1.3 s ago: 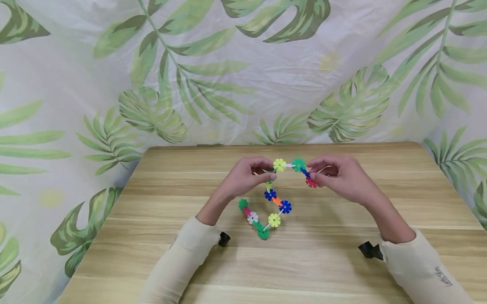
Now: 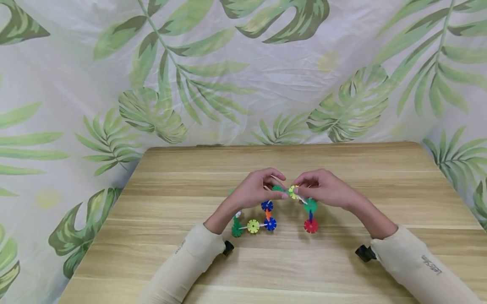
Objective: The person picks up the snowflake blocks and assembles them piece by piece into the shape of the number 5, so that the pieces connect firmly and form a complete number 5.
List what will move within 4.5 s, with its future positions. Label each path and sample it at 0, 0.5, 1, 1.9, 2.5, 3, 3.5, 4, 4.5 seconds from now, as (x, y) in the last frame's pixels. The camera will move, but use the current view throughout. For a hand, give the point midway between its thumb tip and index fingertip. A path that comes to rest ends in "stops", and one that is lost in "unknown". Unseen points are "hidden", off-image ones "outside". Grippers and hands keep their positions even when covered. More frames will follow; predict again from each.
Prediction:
multicolored snowflake block number 5: (267, 206) (273, 204) (277, 204) (280, 210) (285, 212) (285, 213) (285, 204) (284, 200) (285, 200)
left hand: (277, 188) (250, 181) (231, 196) (252, 184) (259, 179) (250, 187) (259, 174) stops
right hand: (285, 190) (291, 194) (296, 196) (303, 211) (305, 219) (293, 212) (293, 210) (292, 206) (292, 206)

